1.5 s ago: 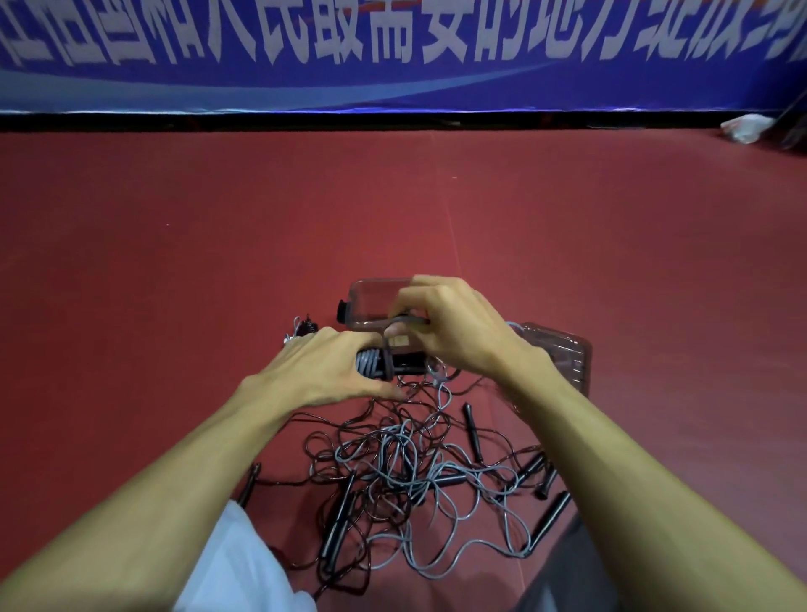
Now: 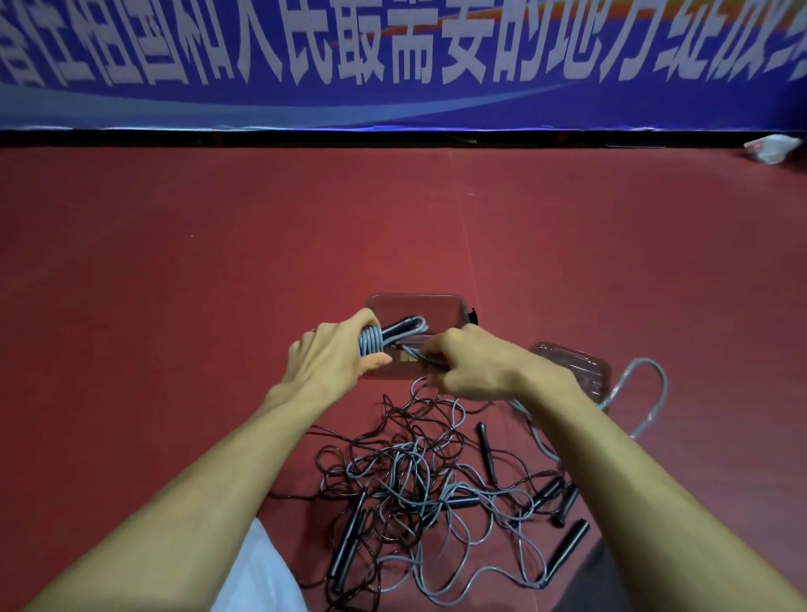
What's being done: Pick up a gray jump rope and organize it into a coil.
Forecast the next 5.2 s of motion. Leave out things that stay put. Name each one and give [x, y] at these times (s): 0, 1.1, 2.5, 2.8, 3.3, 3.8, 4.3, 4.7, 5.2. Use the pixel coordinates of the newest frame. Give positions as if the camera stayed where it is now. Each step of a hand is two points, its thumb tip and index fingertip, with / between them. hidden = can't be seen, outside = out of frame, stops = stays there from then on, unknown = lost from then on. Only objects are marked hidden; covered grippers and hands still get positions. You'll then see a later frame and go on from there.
gray jump rope with black handles: [376, 338] [370, 337] [402, 362] [395, 329] [374, 332] [372, 334] [416, 381] [395, 330] [367, 324]
left hand: [392, 347]/[374, 324] [380, 311]/[389, 328] [438, 371]/[424, 355] [425, 335]/[423, 339] [392, 300]/[390, 279] [387, 341]/[385, 306] [456, 408]/[415, 389] [430, 335]/[415, 303] [395, 323]/[372, 312]
right hand: [440, 372]/[437, 378] [406, 322]/[408, 333] [414, 333]/[426, 332] [436, 314]/[420, 331] [418, 321]/[447, 356] [418, 366]/[416, 374] [408, 346]/[412, 337] [433, 307]/[420, 319] [422, 342]/[434, 360]

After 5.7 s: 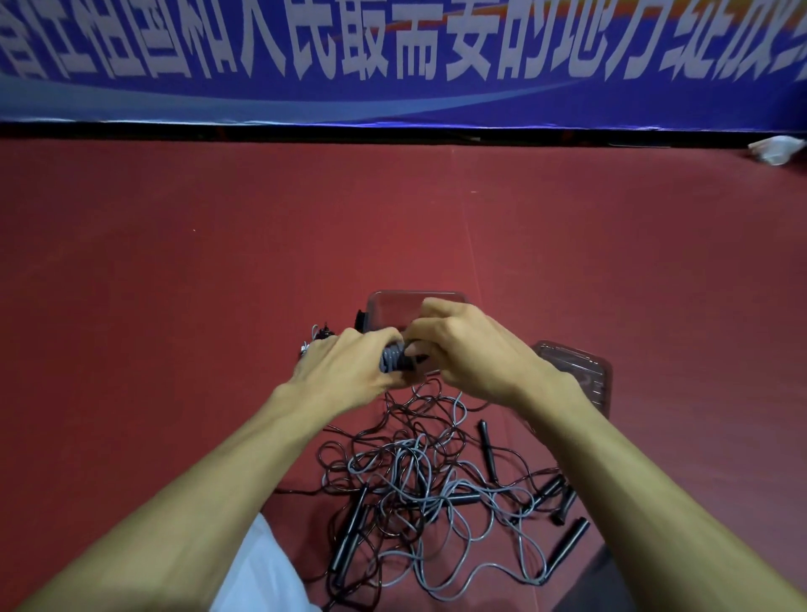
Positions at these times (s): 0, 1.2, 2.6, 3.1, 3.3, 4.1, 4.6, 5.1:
gray jump rope with black handles: [393, 357] [383, 343] [392, 352] [383, 353] [381, 350] [395, 326] [423, 329] [403, 336]
left hand: [428, 369]/[401, 349] [401, 288]/[411, 282] [407, 297]/[423, 289] [399, 299]/[414, 302] [394, 293]/[408, 311] [398, 267]/[429, 295] [422, 272]/[433, 266] [410, 283]/[414, 256]
right hand: [413, 348]/[410, 349] [429, 301]/[412, 286] [420, 297]/[422, 290] [414, 298]/[409, 283] [432, 300]/[410, 276] [452, 266]/[436, 257] [459, 259]/[453, 247] [432, 279]/[430, 271]

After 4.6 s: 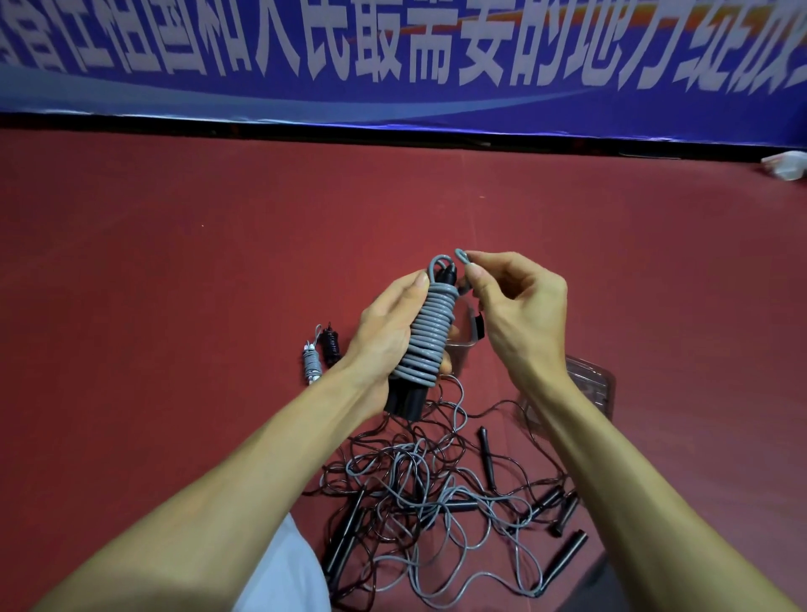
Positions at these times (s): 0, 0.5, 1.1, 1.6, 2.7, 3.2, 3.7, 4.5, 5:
gray jump rope with black handles: [427, 336] [407, 342] [410, 358] [395, 371] [391, 369] [394, 346] [390, 371] [383, 358] [351, 342]
left hand: [429, 279]/[440, 273] [417, 289]/[421, 262] [421, 310]/[425, 278] [408, 320]/[425, 292] [412, 323]/[411, 278] [418, 350]/[393, 263] [407, 378]/[403, 300] [410, 360]/[408, 336] [364, 350]/[363, 350]
right hand: [466, 267]/[461, 255] [438, 287]/[437, 278] [435, 304]/[432, 294] [422, 309]/[434, 304] [422, 325]/[422, 313] [428, 342]/[413, 317] [408, 363]/[419, 370] [437, 319]/[436, 335] [378, 294]/[376, 300]

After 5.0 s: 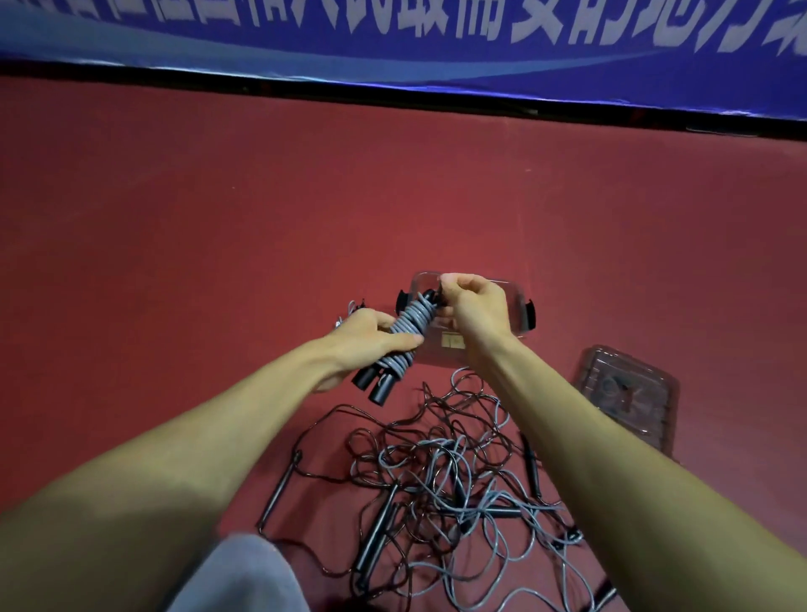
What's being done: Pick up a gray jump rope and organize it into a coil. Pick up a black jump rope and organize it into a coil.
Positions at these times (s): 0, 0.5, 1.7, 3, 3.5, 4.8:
gray jump rope with black handles: [406, 333] [358, 327] stops
black jump rope: [280, 490] [280, 490] [317, 413] [377, 329] [530, 289] [545, 301]
left hand: [420, 344]/[417, 342] [363, 333]/[365, 333] [300, 429]/[290, 418] [360, 315]/[366, 322] [500, 298]/[500, 290] [531, 325]/[538, 328]
right hand: [439, 278]/[437, 285] [396, 330]/[389, 328] [336, 399]/[330, 400] [389, 318]/[386, 355] [553, 249]/[543, 281] [675, 241]/[655, 238]

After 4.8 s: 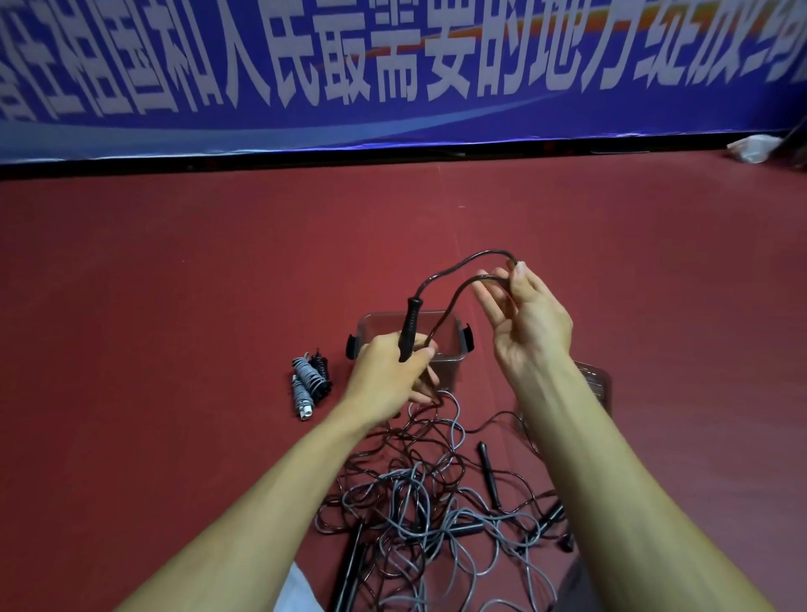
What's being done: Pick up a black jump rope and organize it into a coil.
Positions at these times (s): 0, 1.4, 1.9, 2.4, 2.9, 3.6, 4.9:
black jump rope: [411, 328] [380, 340] [425, 349] [311, 335] [295, 357] [406, 347] [321, 329]
left hand: [426, 348]/[433, 349] [394, 357]/[409, 345] [440, 371]/[438, 378] [333, 304]/[338, 308] [295, 329]/[298, 327] [424, 366]/[435, 365] [348, 326]/[360, 321]
right hand: [511, 265]/[500, 264] [443, 278]/[447, 287] [495, 281]/[489, 288] [399, 377]/[381, 381] [392, 333]/[391, 331] [478, 271]/[484, 274] [387, 310]/[385, 305]

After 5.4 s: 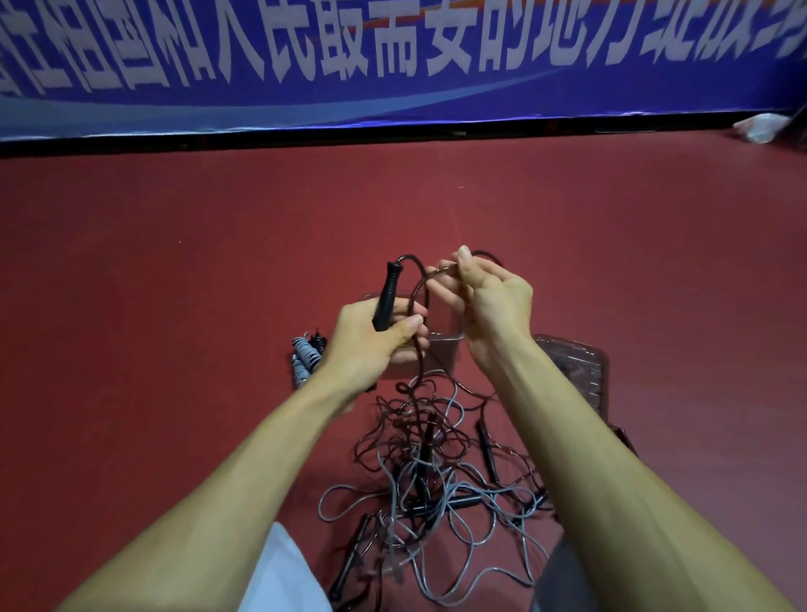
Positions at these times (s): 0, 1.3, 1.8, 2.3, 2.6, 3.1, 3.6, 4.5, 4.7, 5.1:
black jump rope: [387, 303] [368, 295] [352, 291] [310, 320] [294, 321] [376, 310] [364, 297] [288, 323] [327, 305] [397, 313]
left hand: [414, 320]/[422, 313] [394, 301]/[411, 301] [389, 295]/[397, 296] [317, 272]/[326, 268] [303, 278]/[310, 275] [403, 337]/[417, 322] [396, 300]/[406, 304] [306, 290]/[318, 290] [354, 304]/[365, 299] [415, 329]/[428, 333]
right hand: [456, 253]/[448, 264] [430, 254]/[422, 248] [444, 267]/[439, 274] [354, 333]/[347, 329] [356, 328]/[360, 325] [439, 248]/[435, 254] [432, 288]/[428, 301] [381, 304]/[378, 305] [405, 277]/[400, 278] [470, 245]/[470, 245]

